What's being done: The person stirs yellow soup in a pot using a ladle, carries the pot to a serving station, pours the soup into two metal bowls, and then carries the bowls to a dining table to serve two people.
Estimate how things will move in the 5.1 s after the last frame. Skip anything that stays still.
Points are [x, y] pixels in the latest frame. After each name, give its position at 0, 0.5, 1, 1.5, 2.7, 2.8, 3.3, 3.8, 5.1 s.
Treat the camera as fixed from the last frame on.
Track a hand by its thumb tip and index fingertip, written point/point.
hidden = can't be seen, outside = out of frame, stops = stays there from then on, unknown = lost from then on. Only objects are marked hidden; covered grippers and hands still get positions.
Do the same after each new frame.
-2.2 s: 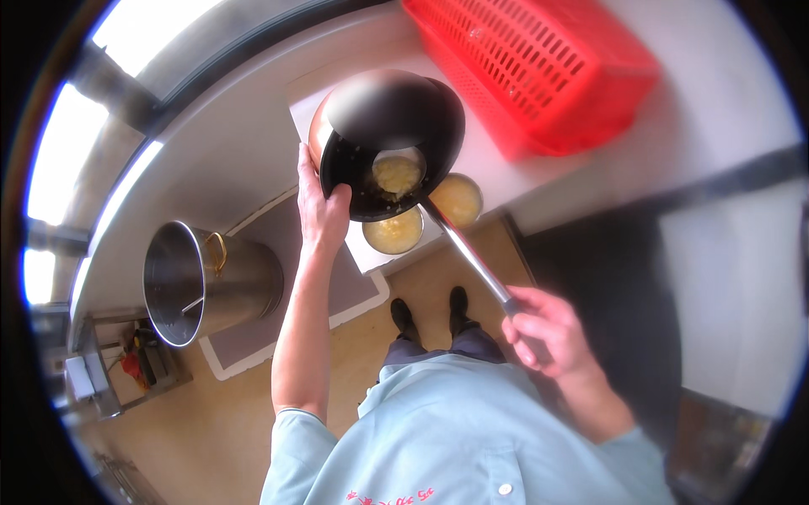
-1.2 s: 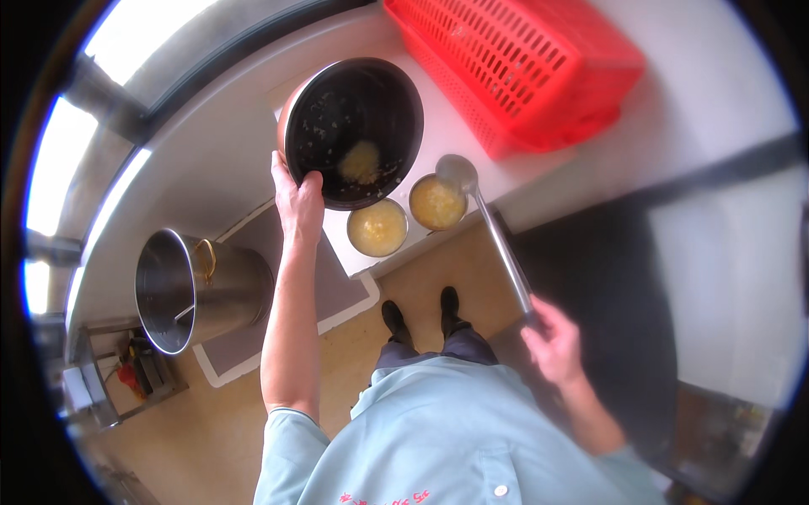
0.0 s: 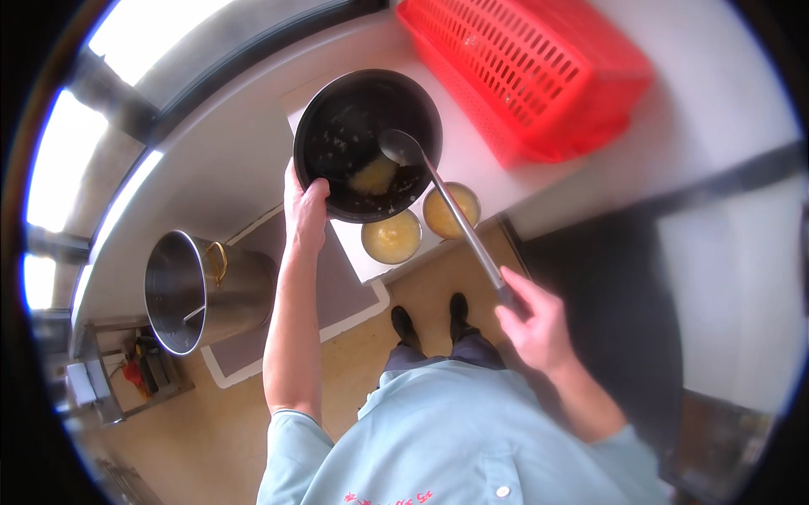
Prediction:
black cooking pot: [368, 145] [346, 143] [347, 135] [347, 135] [347, 135] [347, 135] [347, 135] [347, 135] hidden
long-handled metal ladle: [463, 225] [403, 198] [371, 169] [371, 169] [371, 169] [371, 169] [371, 169] [371, 169] hidden
metal bowl of yellow soup: [451, 210] [451, 210] [451, 210] [451, 210] [441, 273] [429, 287] [376, 301] [378, 286] [362, 466]
metal bowl of yellow soup: [392, 235] [392, 235] [392, 235] [392, 235] [392, 235] [392, 235] [392, 235] [394, 235] [310, 416]
left hand: [319, 182]/[313, 154] [315, 177]/[314, 177] [319, 159]/[328, 171] [390, 298]/[400, 289] [401, 291]/[416, 264] [386, 302]/[405, 273] [330, 318]/[356, 282] [331, 301]/[358, 266] [362, 485]/[340, 460]
right hand: [502, 307]/[505, 271] [436, 242]/[429, 229] [428, 175]/[423, 189] [507, 204]/[494, 208] [469, 227]/[449, 242] [458, 239]/[438, 253] [431, 203]/[425, 215] [421, 214]/[413, 221] [293, 382]/[293, 386]

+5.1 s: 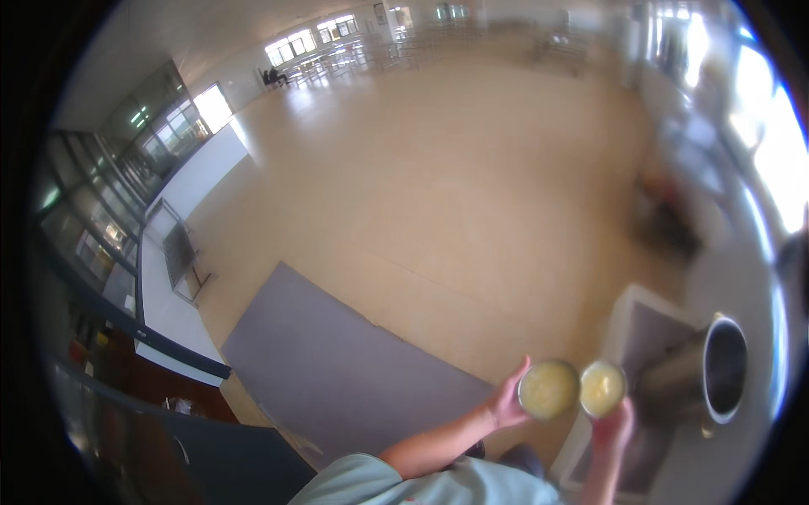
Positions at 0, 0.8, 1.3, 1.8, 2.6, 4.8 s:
metal bowl of yellow soup: [549, 389] [356, 288] [328, 206] [311, 172] [278, 147] [270, 100]
metal bowl of yellow soup: [602, 389] [451, 211] [395, 158] [344, 135] [327, 108] [301, 82]
left hand: [526, 355]/[557, 366] [326, 282]/[351, 266] [307, 202]/[328, 188] [295, 168]/[312, 158] [268, 143]/[277, 140] [265, 99]/[270, 97]
right hand: [622, 398]/[617, 391] [475, 206]/[470, 212] [416, 153]/[412, 160] [361, 132]/[358, 137] [338, 105]/[337, 109] [307, 80]/[307, 82]

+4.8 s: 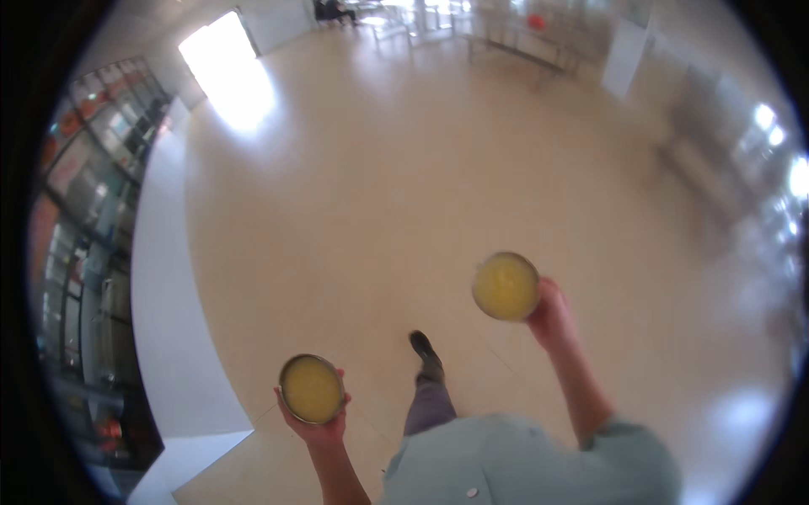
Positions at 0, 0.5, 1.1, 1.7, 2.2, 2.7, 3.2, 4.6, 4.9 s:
metal bowl of yellow soup: [312, 389] [294, 209] [297, 123] [298, 87] [306, 65] [308, 54] [315, 40] [326, 21] [332, 17]
metal bowl of yellow soup: [507, 287] [434, 128] [376, 73] [363, 50] [359, 39] [355, 29] [353, 23] [353, 12] [357, 9]
left hand: [275, 386]/[304, 360] [267, 204]/[297, 188] [273, 123]/[295, 114] [281, 84]/[297, 81] [295, 63]/[308, 61] [301, 50]/[307, 54] [306, 39]/[315, 37] [320, 20]/[327, 19] [326, 17]/[333, 16]
right hand: [541, 284]/[527, 276] [474, 154]/[466, 156] [412, 82]/[409, 86] [386, 63]/[386, 66] [378, 49]/[379, 52] [369, 38]/[369, 41] [366, 30]/[367, 31] [363, 16]/[364, 18] [365, 13]/[367, 15]

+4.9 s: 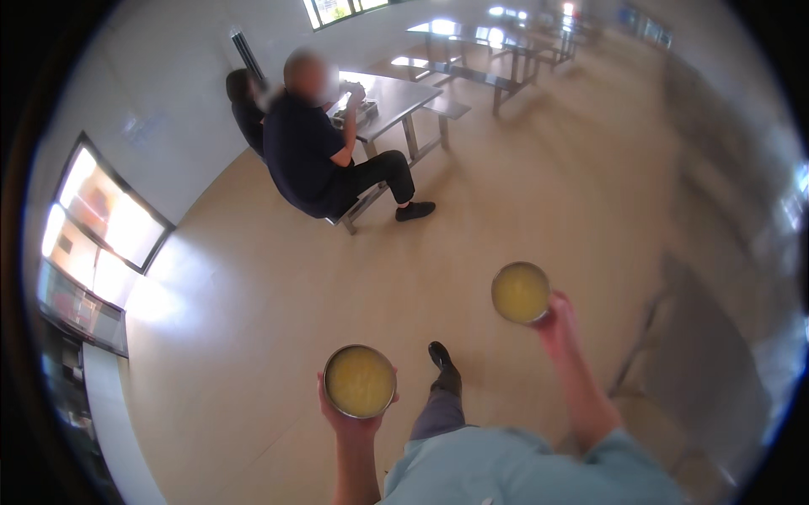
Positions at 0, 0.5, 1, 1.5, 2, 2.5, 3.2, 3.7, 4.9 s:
metal bowl of yellow soup: [360, 381] [356, 183] [364, 137] [356, 143] [360, 141] [356, 132] [348, 110] [336, 112] [317, 61]
metal bowl of yellow soup: [521, 293] [473, 197] [442, 171] [422, 175] [414, 174] [409, 173] [410, 62] stops
left hand: [315, 374]/[355, 351] [318, 214]/[354, 200] [325, 171]/[356, 155] [322, 156]/[349, 145] [328, 154]/[353, 145] [324, 159]/[347, 145] [340, 180]/[350, 160] [326, 175]/[337, 164] [323, 93]/[331, 92]
right hand: [551, 294]/[544, 286] [488, 162]/[483, 161] [449, 127]/[446, 129] [426, 133]/[425, 137] [418, 132]/[417, 136] [415, 137]/[414, 141] [413, 124]/[406, 119] [370, 158]/[350, 152] [329, 97]/[340, 85]

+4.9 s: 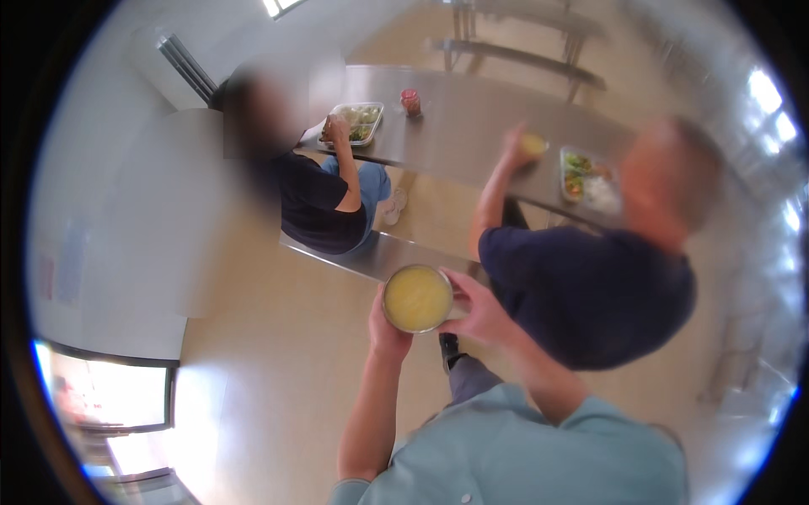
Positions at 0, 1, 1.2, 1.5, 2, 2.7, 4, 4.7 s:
metal bowl of yellow soup: [417, 298] [390, 107] [394, 101] [399, 102] [407, 103] [383, 111] hidden hidden
left hand: [383, 283]/[401, 272] [389, 157]/[410, 161] [385, 150]/[402, 154] [386, 150]/[402, 151] [385, 176]/[390, 174] [435, 270]/[450, 273] [662, 498]/[661, 499] [644, 427]/[642, 427]
right hand: [439, 327]/[439, 266] [442, 183]/[441, 158] [437, 168]/[431, 147] [434, 161]/[426, 143] [433, 160]/[431, 142] [494, 432]/[493, 431] outside outside

